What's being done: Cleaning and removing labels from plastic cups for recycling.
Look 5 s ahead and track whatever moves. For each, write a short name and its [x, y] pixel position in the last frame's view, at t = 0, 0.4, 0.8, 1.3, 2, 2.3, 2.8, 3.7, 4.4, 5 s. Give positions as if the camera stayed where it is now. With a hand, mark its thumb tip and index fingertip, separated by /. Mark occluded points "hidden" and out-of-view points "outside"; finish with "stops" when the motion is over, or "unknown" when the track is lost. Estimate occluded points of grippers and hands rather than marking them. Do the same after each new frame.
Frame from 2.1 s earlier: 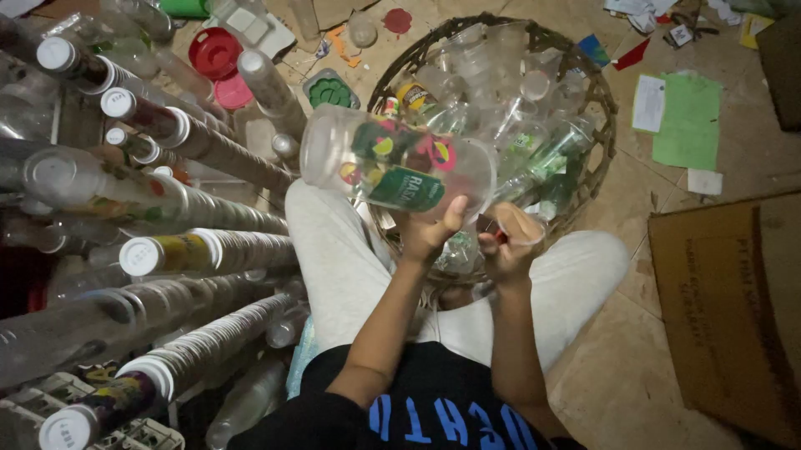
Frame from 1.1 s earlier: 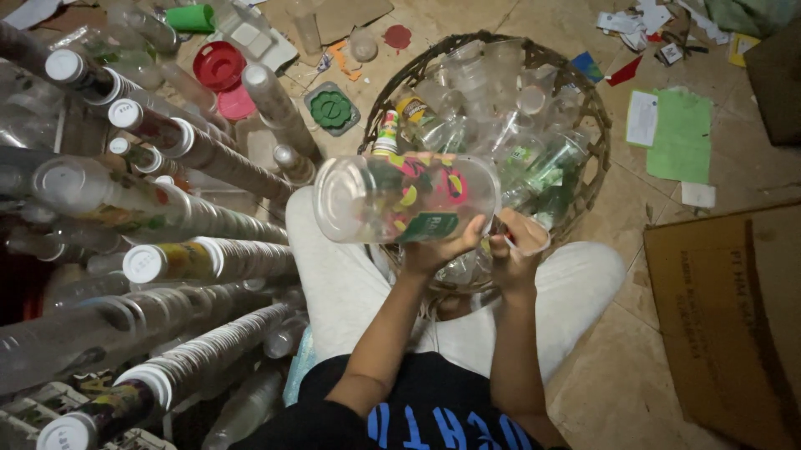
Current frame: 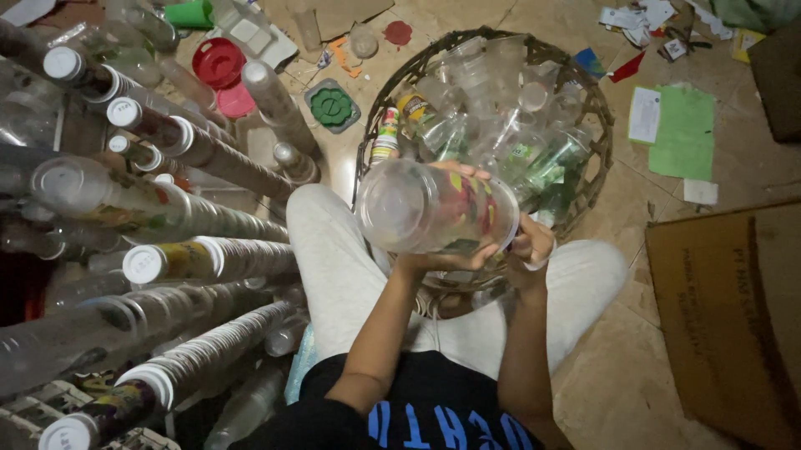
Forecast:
clear plastic cup with green and pink print: [436, 209] [434, 203] [433, 205] [412, 171] [398, 141] [403, 158] [416, 176] [439, 197] [423, 174] [415, 146]
red utility knife: hidden hidden hidden [495, 221] [496, 210] [501, 208] [509, 212] hidden hidden [508, 230]
thin plastic cup rim ring: [536, 254] [534, 254] [534, 257] [518, 254] [517, 247] [522, 258] [526, 268] [531, 283] [526, 285] [517, 283]
left hand: [417, 225]/[435, 176] [483, 253]/[437, 152] [478, 263]/[455, 166] [464, 232]/[409, 150] [467, 196]/[421, 145] [482, 207]/[431, 152] [493, 220]/[469, 163] [455, 252]/[462, 173] [458, 265]/[445, 193] [481, 228]/[439, 173]
right hand: [494, 242]/[503, 242] [506, 236]/[496, 230] [529, 241]/[495, 202] [494, 227]/[483, 235] [474, 209]/[486, 206] [480, 205]/[491, 206] [500, 215]/[503, 225] [514, 221]/[510, 247] [507, 231]/[501, 245] [488, 231]/[493, 221]

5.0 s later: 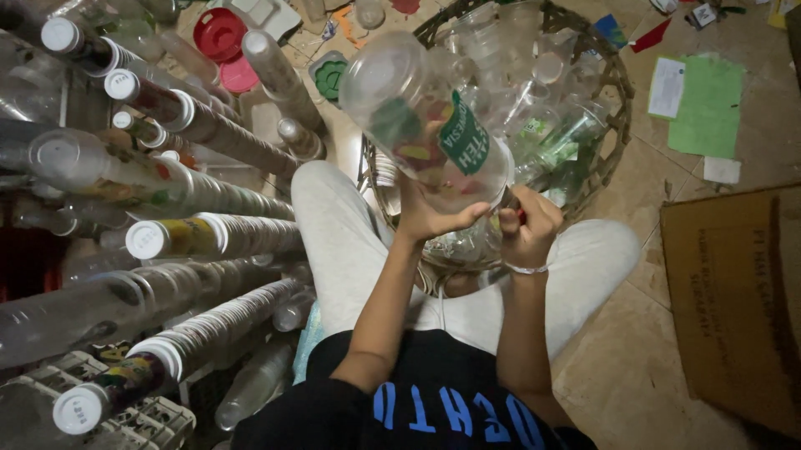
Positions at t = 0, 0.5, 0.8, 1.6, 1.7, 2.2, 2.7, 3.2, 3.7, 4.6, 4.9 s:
clear plastic cup with green and pink print: [425, 122] [431, 121] [429, 121] [430, 138] [435, 138] [374, 111] [316, 105] [333, 110] [342, 107] [346, 115] [359, 117]
red utility knife: [518, 212] [522, 206] [524, 204] [525, 203] [527, 204] [521, 180] [515, 212] [509, 215] [483, 221] [506, 210] [499, 213]
thin plastic cup rim ring: [526, 267] [527, 266] [531, 266] [539, 272] [543, 272] [546, 242] hidden hidden hidden hidden hidden
left hand: [492, 210]/[450, 152] [491, 207]/[457, 147] [492, 200]/[460, 147] [492, 216]/[466, 147] [501, 222]/[487, 169] [449, 189]/[402, 134] [414, 158]/[341, 129] [413, 164]/[346, 120] [417, 162]/[345, 122] [416, 168]/[352, 126] [428, 168]/[365, 118]
right hand: [498, 213]/[503, 203] [507, 204]/[503, 207] [510, 200]/[506, 209] [518, 207]/[513, 212] [524, 211]/[516, 216] [503, 178]/[513, 184] [464, 219]/[470, 205] [476, 229]/[479, 229] [456, 235]/[473, 238] [491, 208]/[490, 200] [481, 212]/[480, 206]

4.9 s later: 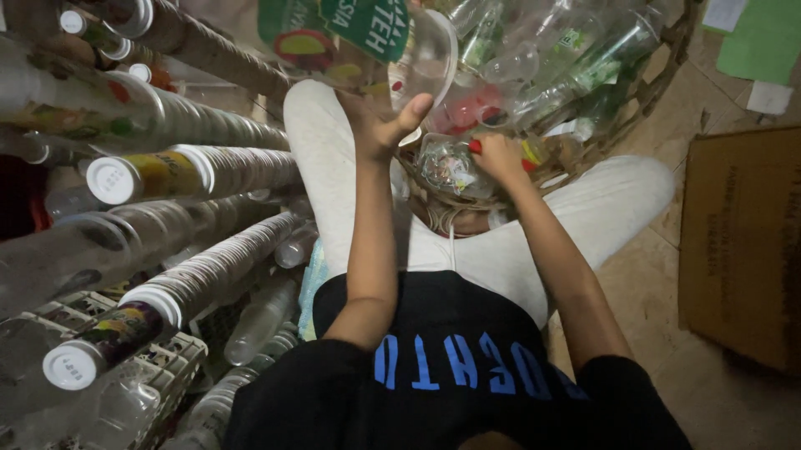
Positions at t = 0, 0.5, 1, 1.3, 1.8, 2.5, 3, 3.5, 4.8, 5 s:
clear plastic cup with green and pink print: [340, 40] [369, 34] [423, 17] [431, 16] [433, 33] [423, 23] [397, 76] [412, 76] [366, 40] [367, 41]
red utility knife: [498, 154] [479, 150] [471, 156] [521, 134] [515, 198] [505, 183] [491, 170] [503, 159] [501, 97] [504, 96]
left hand: [426, 104]/[349, 42] [445, 107]/[380, 45] [401, 47]/[457, 32] [409, 53]/[479, 30] [493, 138]/[483, 56] [439, 87]/[455, 27] [406, 119]/[423, 25] [408, 112]/[430, 24] [404, 66]/[424, 3] [401, 66]/[420, 3]
right hand: [479, 154]/[479, 147] [467, 158]/[472, 155] [459, 165]/[464, 153] [526, 101]/[531, 79] [519, 166]/[516, 128] [480, 182]/[475, 151] [473, 179]/[473, 154] [485, 160]/[489, 138] [481, 103]/[466, 77] [483, 100]/[468, 74]

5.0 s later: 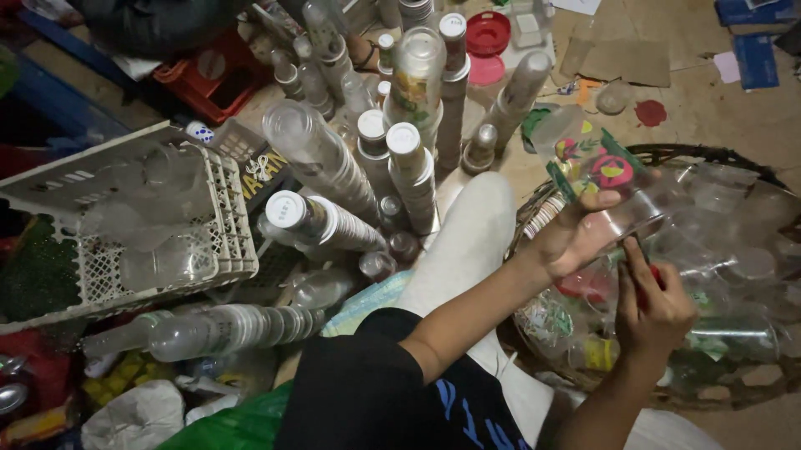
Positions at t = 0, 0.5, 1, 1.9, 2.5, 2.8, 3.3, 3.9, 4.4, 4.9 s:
clear plastic cup with green and pink print: [597, 174] [606, 180] [629, 218] [566, 191] [612, 201] [617, 181] [599, 196] [660, 212] [675, 218] [663, 228]
red utility knife: [648, 273] [674, 269] [703, 316] [561, 324] [554, 302] [668, 330] [651, 323] [648, 329] [645, 318] [656, 334]
left hand: [610, 203]/[653, 179] [591, 207]/[616, 198] [650, 219]/[653, 238] [576, 187]/[585, 189] [599, 188]/[644, 206] [628, 226]/[628, 213] [624, 242]/[631, 239] [661, 229]/[677, 242] [685, 223]/[681, 237] [662, 213]/[679, 242]
right hand: [627, 264]/[633, 240] [646, 268]/[653, 243] [673, 298]/[663, 277] [549, 320]/[544, 311] [540, 305]/[553, 290] [638, 299]/[663, 295] [636, 277]/[646, 282] [646, 295]/[643, 288] [647, 292]/[642, 291] [658, 310]/[649, 306]

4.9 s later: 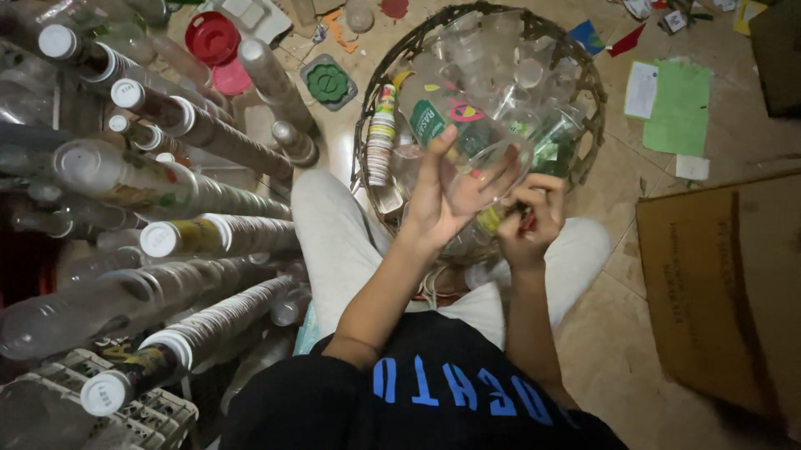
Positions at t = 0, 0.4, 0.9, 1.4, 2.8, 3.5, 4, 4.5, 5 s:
clear plastic cup with green and pink print: [463, 135] [446, 134] [436, 128] [435, 112] [458, 137] [448, 141] [453, 161] [442, 157] [439, 145]
red utility knife: [527, 221] [565, 200] [454, 230] [506, 198] [529, 212] [543, 197] [552, 185] stops
left hand: [448, 127]/[487, 134] [439, 120]/[469, 122] [412, 115]/[461, 114] [417, 116]/[438, 111] [438, 121]/[477, 127] [445, 126]/[474, 136] [450, 143]/[472, 143] [436, 126]/[470, 142] [432, 117]/[470, 132]
right hand: [517, 199]/[507, 203] [538, 176]/[537, 189] [449, 238]/[449, 226] [487, 203]/[486, 181] [505, 217]/[499, 196] [511, 210]/[502, 181] [521, 187]/[509, 171] [519, 184]/[502, 180] [499, 184]/[558, 132]

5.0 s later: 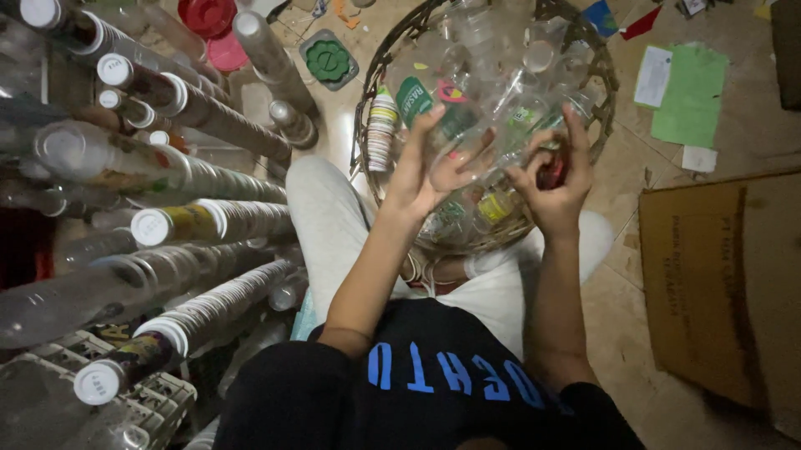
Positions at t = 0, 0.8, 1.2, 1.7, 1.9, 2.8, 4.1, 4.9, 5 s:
clear plastic cup with green and pink print: [443, 122] [443, 106] [414, 102] [428, 94] [435, 91] [435, 95] [429, 138] [424, 159] [421, 154]
red utility knife: [556, 169] [568, 160] [481, 192] [460, 205] [459, 206] hidden [510, 243] [507, 252] [503, 255]
left hand: [436, 93]/[476, 109] [478, 118]/[453, 113] [438, 98]/[430, 99] [471, 130]/[435, 95] [476, 137]/[440, 99] [488, 145]/[432, 103] [496, 166]/[461, 169] [486, 188]/[466, 180] [484, 186]/[454, 168]
right hand: [505, 165]/[569, 109] [530, 132]/[593, 104] [461, 199]/[470, 178] [454, 217]/[457, 200] [454, 222]/[455, 199] [473, 180]/[482, 161] [536, 228]/[500, 259] [536, 235]/[517, 194] [533, 235]/[520, 190]

